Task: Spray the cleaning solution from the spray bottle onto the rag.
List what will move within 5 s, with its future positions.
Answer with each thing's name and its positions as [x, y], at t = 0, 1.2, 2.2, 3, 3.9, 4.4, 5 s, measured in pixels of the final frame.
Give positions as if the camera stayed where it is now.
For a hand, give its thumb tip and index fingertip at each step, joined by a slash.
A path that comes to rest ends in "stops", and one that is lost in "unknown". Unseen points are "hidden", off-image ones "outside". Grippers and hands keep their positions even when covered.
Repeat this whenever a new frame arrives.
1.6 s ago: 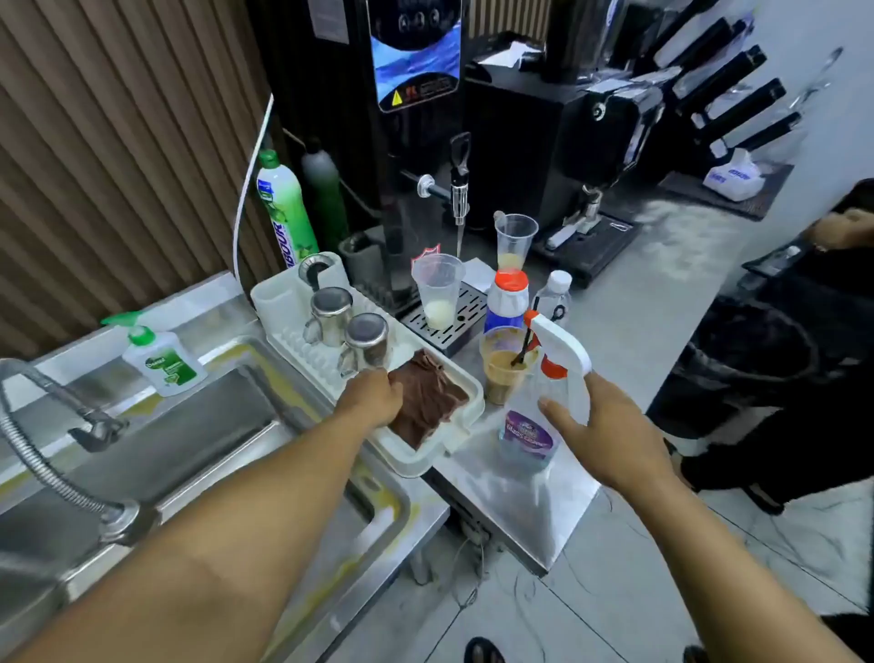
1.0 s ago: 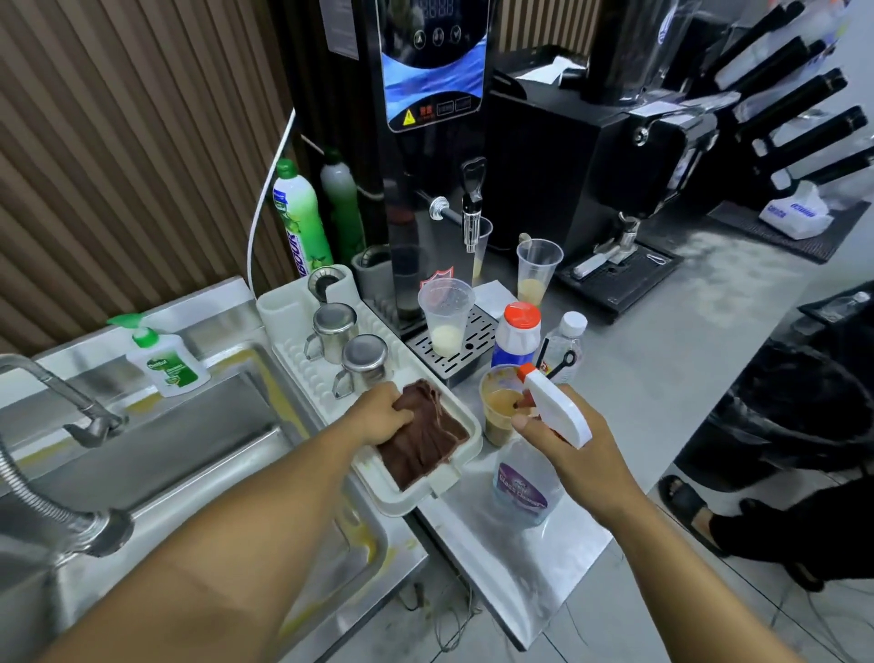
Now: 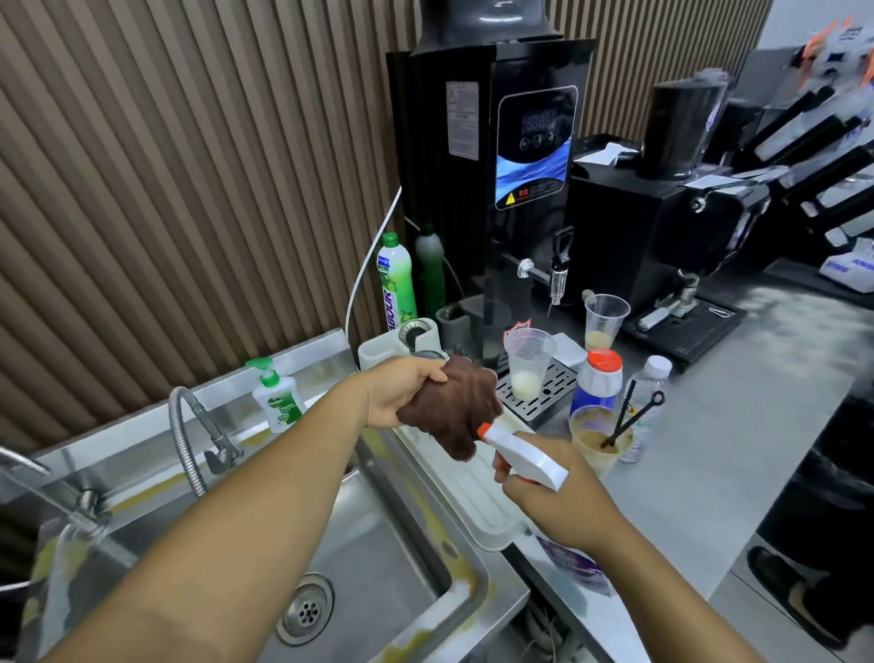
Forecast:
brown rag: [453, 403] [455, 384] [476, 370] [494, 371] [509, 379] [515, 401] [504, 411]
clear spray bottle with white trigger head: [553, 513] [581, 505] [612, 528] [648, 525] [682, 531] [667, 487] [650, 488]
left hand: [442, 382]/[464, 381] [431, 380]/[469, 359] [452, 362]/[492, 335] [468, 361]/[506, 343] [490, 377]/[521, 355] [496, 399]/[520, 374] [480, 410]/[512, 383]
right hand: [513, 479]/[505, 477] [534, 468]/[537, 471] [561, 478]/[565, 484] [590, 461]/[594, 464] [653, 468]/[655, 450] [634, 430]/[647, 419] [619, 456]/[644, 440]

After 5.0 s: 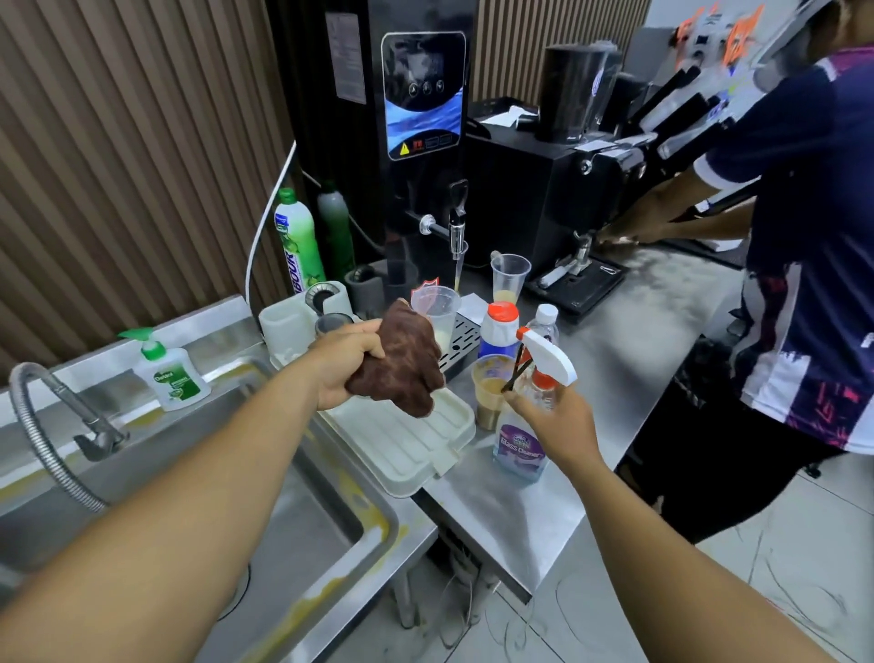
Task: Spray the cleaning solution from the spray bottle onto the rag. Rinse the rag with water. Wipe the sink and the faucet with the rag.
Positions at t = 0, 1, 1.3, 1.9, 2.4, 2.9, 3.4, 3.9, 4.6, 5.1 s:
brown rag: [402, 360] [199, 447] [55, 530] outside outside outside outside outside outside outside
clear spray bottle with white trigger head: [529, 414] [470, 434] hidden hidden hidden hidden hidden hidden hidden hidden
flexible metal hose faucet: [23, 376] [23, 376] [23, 376] outside [75, 355] [106, 335] [122, 361] [125, 367] [130, 368] [134, 368]
left hand: [377, 360]/[409, 332] [173, 409]/[184, 413] [40, 496]/[35, 515] outside outside outside outside outside outside outside
right hand: [508, 393]/[532, 378] [226, 407]/[216, 401] [95, 462]/[91, 460] outside [85, 487]/[115, 413] [109, 387]/[134, 356] [62, 425]/[96, 388] [54, 421]/[77, 404] [75, 412]/[83, 403] [77, 411]/[84, 400]

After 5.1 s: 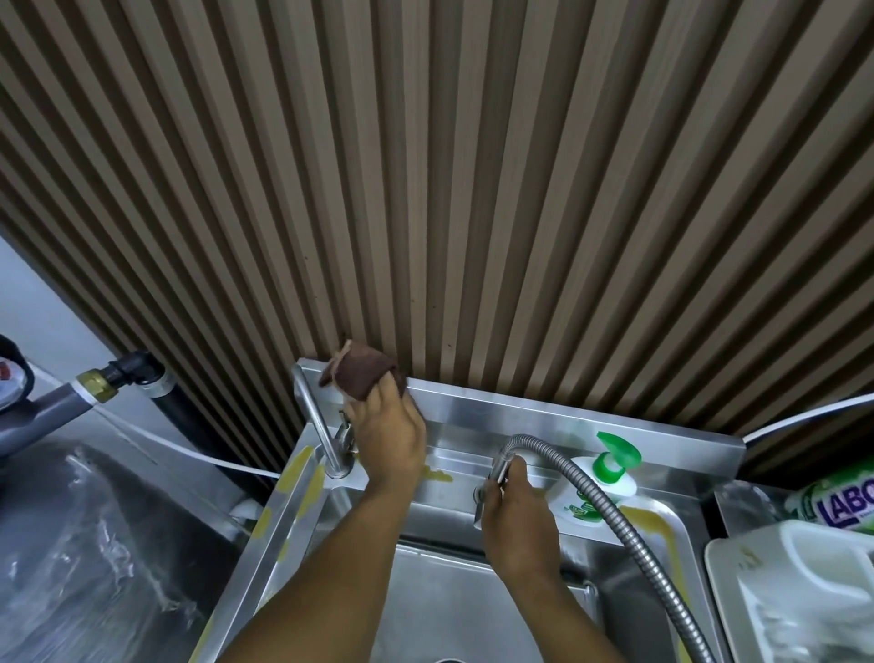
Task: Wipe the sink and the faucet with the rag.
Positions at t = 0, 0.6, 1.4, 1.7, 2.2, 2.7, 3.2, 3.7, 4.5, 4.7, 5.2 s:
brown rag: [361, 370] [385, 385] [382, 414] [348, 380] [394, 383] [366, 380] [405, 391] [385, 429] [443, 410] [418, 418] [386, 457]
left hand: [404, 401]/[393, 386] [362, 386]/[368, 364] [338, 396]/[351, 409] [387, 388]/[391, 400] [413, 418]/[405, 400] [391, 403]/[389, 402] [421, 430]/[420, 410] [400, 433]/[407, 425] [463, 457]/[465, 433] [426, 466]/[431, 432] [414, 484]/[394, 477]
right hand: [495, 475]/[503, 456] [494, 475]/[502, 462] [494, 477]/[502, 463] [495, 479]/[500, 469] [496, 480]/[502, 467] [495, 481]/[499, 472] [495, 484]/[499, 474] [495, 484]/[499, 478] stops

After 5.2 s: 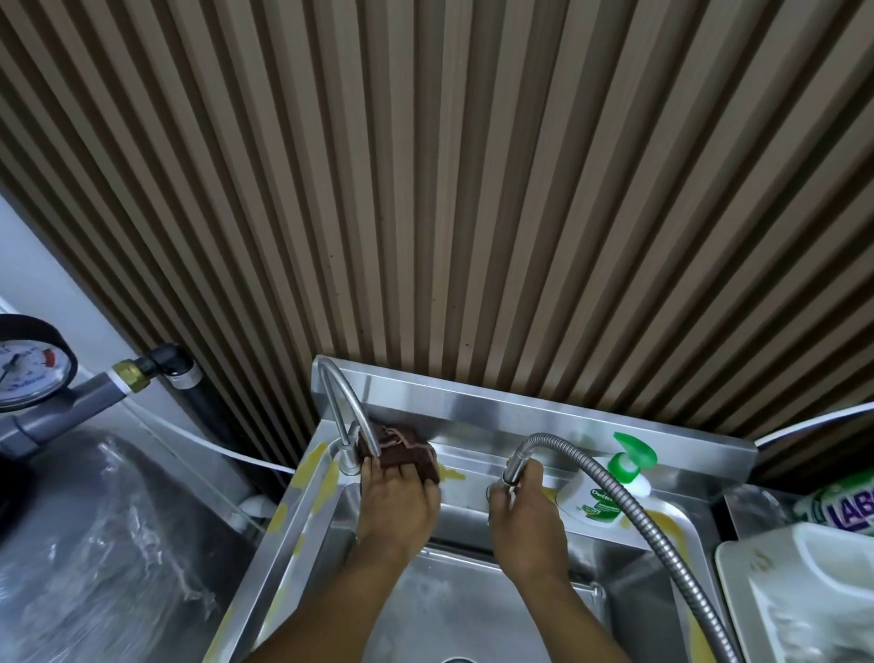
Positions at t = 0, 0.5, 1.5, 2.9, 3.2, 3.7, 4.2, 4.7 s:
brown rag: [400, 454] [415, 460] [462, 469] [398, 455] [434, 463] [419, 461] [389, 454] [430, 463]
flexible metal hose faucet: [598, 470] [611, 473] [626, 471] [615, 470] stops
left hand: [429, 481]/[407, 474] [446, 490]/[431, 468] [459, 515]/[481, 482] [386, 491]/[396, 450] [444, 488]/[453, 459] [409, 498]/[414, 468] [402, 471]/[399, 436] [414, 490]/[431, 445]
right hand: [500, 482]/[511, 479] [502, 491]/[508, 479] [505, 501]/[509, 483] [502, 490]/[510, 484] [503, 495]/[512, 483] [500, 491]/[510, 480] [504, 492]/[509, 483] [497, 494]/[507, 482]

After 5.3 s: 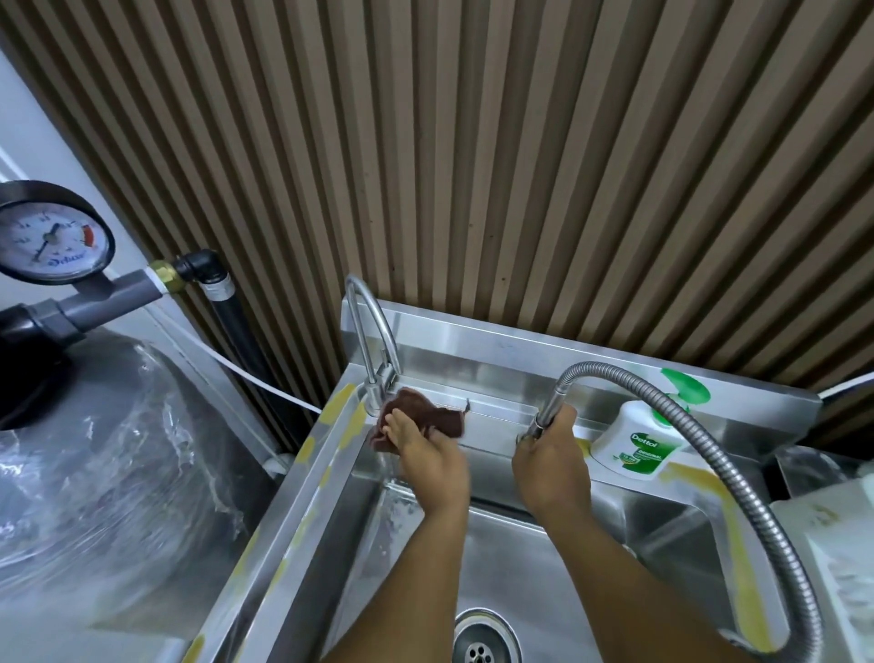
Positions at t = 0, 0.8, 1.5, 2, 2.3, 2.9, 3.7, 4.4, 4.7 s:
brown rag: [419, 417] [456, 460] [410, 440] [440, 405] [483, 424] [315, 435] [347, 385] [344, 409] [351, 383]
flexible metal hose faucet: [662, 402] [657, 399] [655, 398] [656, 399] [654, 396] [604, 373] stops
left hand: [426, 434]/[391, 413] [452, 463]/[446, 445] [403, 446]/[399, 426] [467, 434]/[451, 425] [487, 468]/[496, 447] [311, 428]/[326, 412] [395, 443]/[362, 401] [393, 465]/[354, 420] [403, 440]/[367, 396]
right hand: [532, 433]/[543, 424] [534, 432]/[543, 424] [530, 433]/[541, 427] [531, 434]/[542, 425] [532, 443]/[543, 424] [430, 469]/[452, 407] [412, 481]/[431, 403] [416, 489]/[430, 406] [414, 490]/[429, 406]

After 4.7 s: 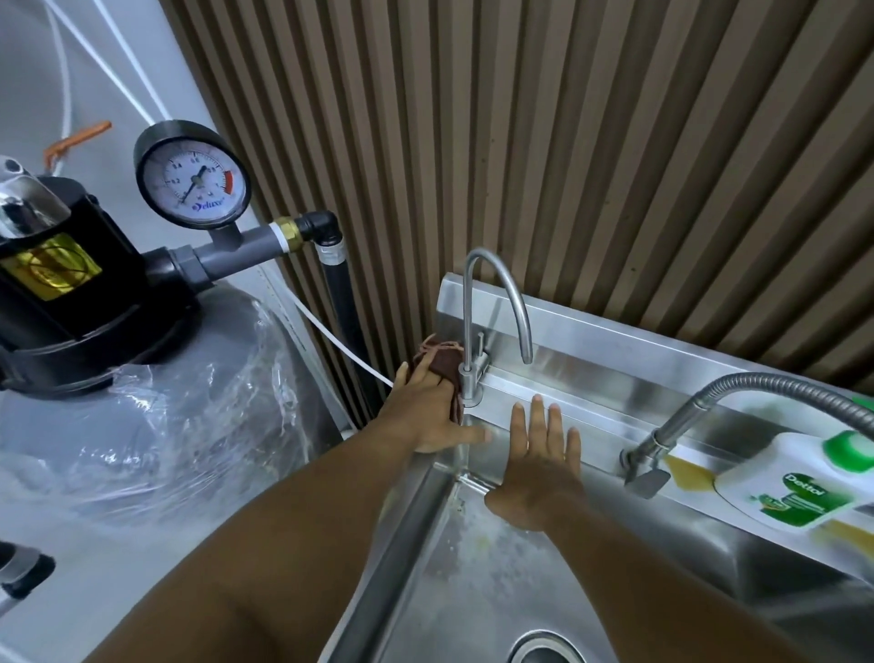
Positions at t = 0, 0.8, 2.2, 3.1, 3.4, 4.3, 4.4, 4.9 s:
brown rag: [440, 368] [397, 464] [422, 420] [434, 390] [421, 425] [440, 372] [438, 381] [394, 470]
left hand: [491, 435]/[454, 384] [448, 568]/[407, 497] [486, 503]/[425, 426] [500, 467]/[441, 399] [483, 506]/[437, 433] [495, 461]/[443, 386] [491, 468]/[437, 406] [455, 570]/[408, 467]

